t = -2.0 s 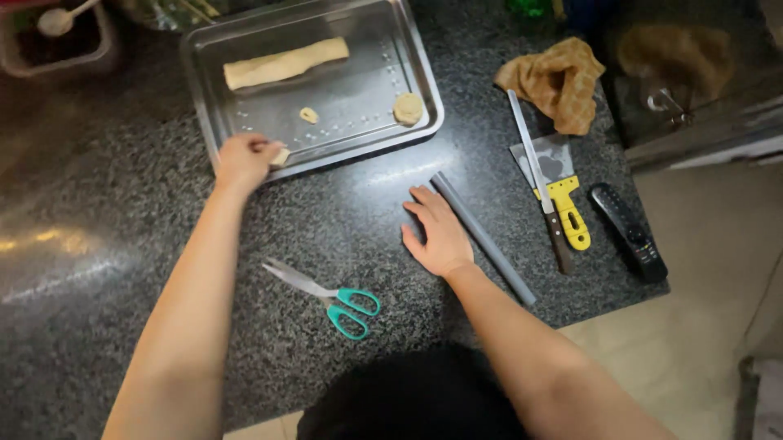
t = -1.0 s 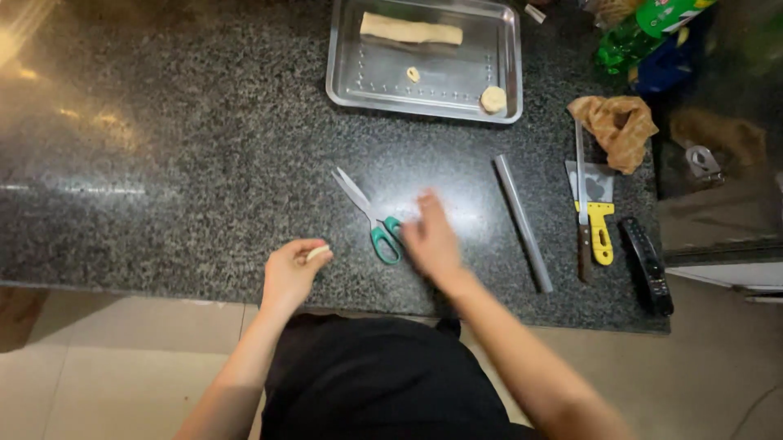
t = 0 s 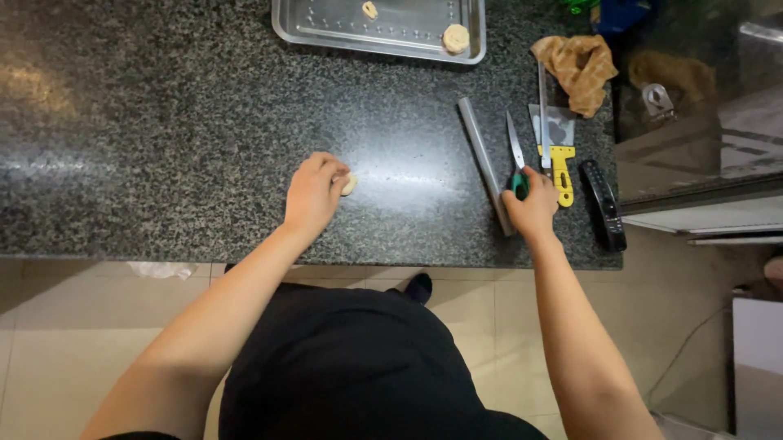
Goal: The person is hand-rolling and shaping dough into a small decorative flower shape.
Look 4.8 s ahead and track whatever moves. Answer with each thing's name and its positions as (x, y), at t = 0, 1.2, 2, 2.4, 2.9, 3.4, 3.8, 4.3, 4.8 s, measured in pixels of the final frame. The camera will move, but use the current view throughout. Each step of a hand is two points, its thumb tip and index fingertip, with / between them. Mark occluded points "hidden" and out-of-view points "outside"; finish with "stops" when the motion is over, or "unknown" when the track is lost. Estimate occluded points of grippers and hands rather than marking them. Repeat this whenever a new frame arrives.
small piece of pale dough: (349, 185) (353, 168) stops
scissors with teal handles: (519, 164) (537, 166) stops
grey rolling pin: (486, 166) (374, 187) (359, 170) (357, 159) (356, 142) (355, 135) (357, 131) (354, 125) (354, 118)
left hand: (345, 179)/(344, 172) (329, 165)/(314, 126) (331, 139)/(309, 101) (333, 121)/(305, 80) (335, 94)/(300, 53) (334, 76)/(299, 34) (332, 69)/(296, 22) (319, 58)/(309, 25) (326, 83)/(325, 62)
right hand: (507, 192)/(527, 166) (379, 196)/(366, 176) (378, 152)/(393, 120) (374, 132)/(391, 100) (376, 104)/(394, 73) (378, 88)/(392, 66) (383, 75)/(389, 67) (389, 73)/(390, 81) (381, 126)/(374, 105)

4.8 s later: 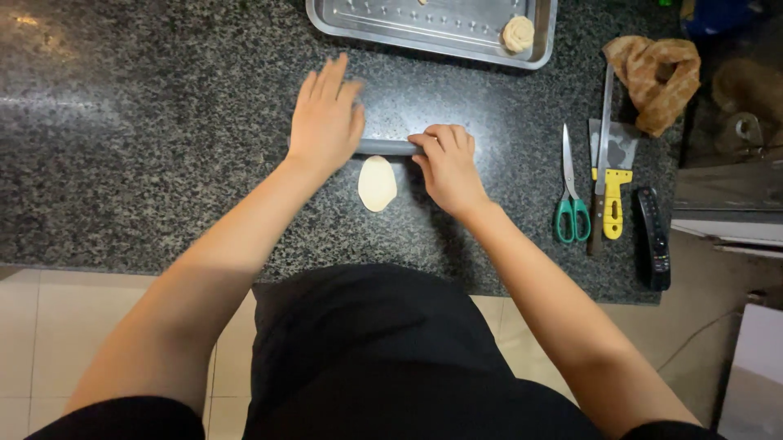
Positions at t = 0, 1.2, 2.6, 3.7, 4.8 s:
small piece of pale dough: (377, 183) (377, 183) (379, 208) hidden (387, 194)
grey rolling pin: (385, 147) (380, 198) (537, 189) stops
left hand: (358, 109)/(358, 84) (345, 186)/(330, 145) (377, 206)/(382, 179) (382, 220)/(386, 190) (382, 237)/(389, 209)
right hand: (416, 161)/(410, 140) (413, 198)/(437, 162) (393, 215)/(391, 177) (399, 228)/(395, 191) (397, 234)/(395, 208)

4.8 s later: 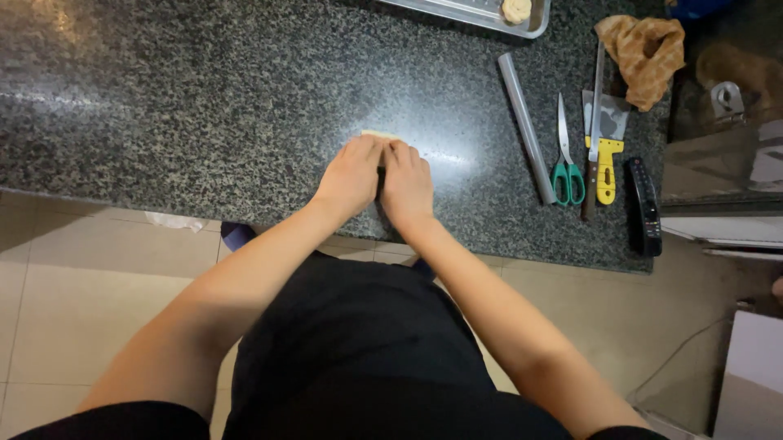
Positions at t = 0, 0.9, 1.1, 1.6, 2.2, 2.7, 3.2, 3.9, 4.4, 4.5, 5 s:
small piece of pale dough: (380, 137) (383, 146) (380, 147) (382, 157) (381, 166) (375, 164) hidden hidden hidden hidden hidden
left hand: (373, 172)/(381, 144) (370, 174)/(381, 146) (370, 182)/(378, 156) (367, 184)/(378, 156) (367, 188)/(378, 161) (365, 197)/(374, 170) (387, 136)/(376, 104) (393, 109)/(369, 68) (392, 218)/(384, 168) (394, 209)/(381, 160) (404, 106)/(388, 58)
right hand: (388, 170)/(387, 143) (391, 181)/(388, 148) (385, 188)/(386, 157) (390, 194)/(386, 158) (392, 195)/(385, 164) (385, 202)/(380, 172) (372, 151)/(383, 128) (386, 109)/(413, 75) (382, 208)/(390, 172) (379, 200)/(393, 164) (393, 105)/(409, 65)

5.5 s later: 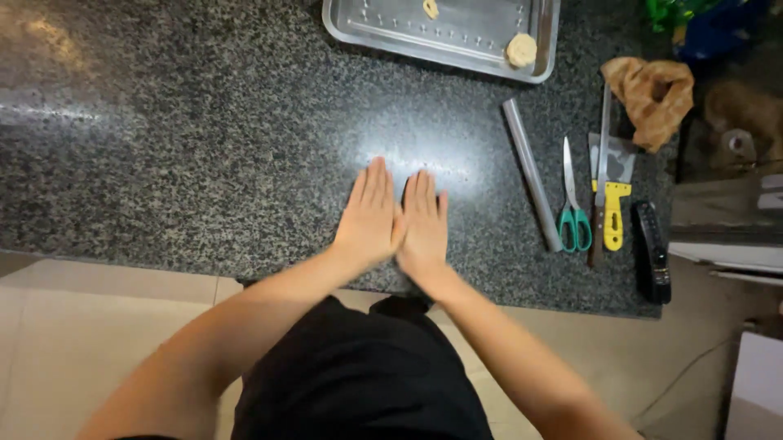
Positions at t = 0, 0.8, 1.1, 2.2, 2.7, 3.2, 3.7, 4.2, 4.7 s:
small piece of pale dough: hidden hidden hidden (399, 201) (393, 222) (402, 221) (401, 209) (404, 238) (391, 246)
left hand: (401, 215)/(384, 171) (404, 193)/(388, 150) (407, 187)/(397, 139) (389, 176)/(353, 135) (368, 209)/(331, 169) (359, 198)/(312, 159) (349, 162)/(299, 125) (357, 192)/(347, 152) (391, 229)/(383, 189)
right hand: (396, 215)/(415, 178) (401, 190)/(423, 159) (400, 178)/(413, 142) (425, 183)/(459, 161) (444, 220)/(473, 195) (466, 219)/(491, 192) (479, 200)/(510, 178) (469, 214)/(483, 183) (396, 233)/(412, 200)

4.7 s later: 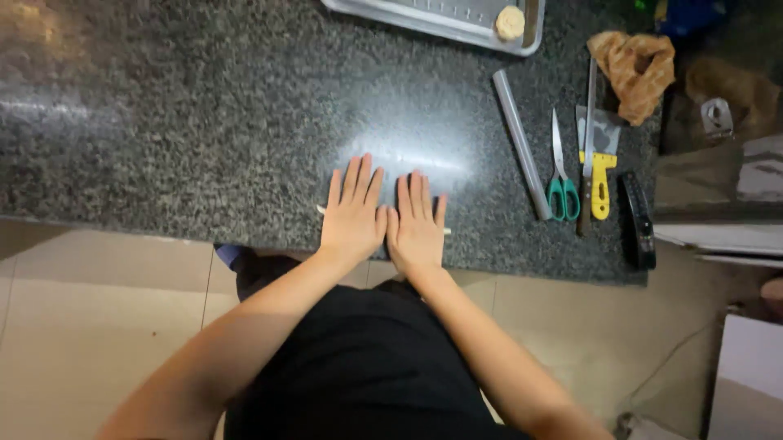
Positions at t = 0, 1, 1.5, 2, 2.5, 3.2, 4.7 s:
small piece of pale dough: (385, 221) (390, 207) (394, 196) (390, 194) (395, 210) (390, 209) (383, 218)
left hand: (385, 206)/(378, 166) (359, 165)/(324, 121) (349, 136)/(310, 93) (334, 123)/(299, 78) (331, 167)/(304, 119) (312, 156)/(279, 111) (313, 213)/(315, 189)
right hand: (390, 211)/(406, 178) (432, 188)/(466, 162) (465, 162)/(498, 140) (479, 170)/(517, 152) (475, 195)/(522, 175) (486, 192)/(537, 179) (480, 239)/(486, 220)

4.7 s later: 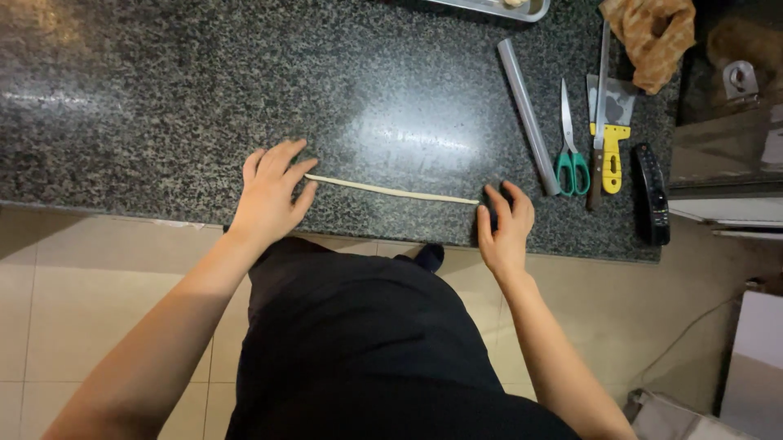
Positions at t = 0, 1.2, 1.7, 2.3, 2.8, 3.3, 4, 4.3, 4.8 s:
small piece of pale dough: (382, 189) (345, 136) (342, 154) (340, 154) (343, 170) (343, 143) (337, 146) (337, 139) (337, 147)
left hand: (311, 186)/(312, 161) (232, 124)/(231, 123) (234, 137)/(243, 130) (276, 73)/(271, 42) (346, 156)/(340, 120) (349, 100)/(323, 47) (328, 108)/(300, 61) (298, 85)/(262, 40) (272, 99)/(234, 55)
right hand: (483, 209)/(489, 189) (458, 164)/(464, 165) (447, 176)/(451, 171) (438, 123)/(437, 101) (352, 156)/(363, 123) (362, 99)/(396, 64) (372, 137)/(406, 104) (409, 108)/(455, 85) (433, 125)/(479, 104)

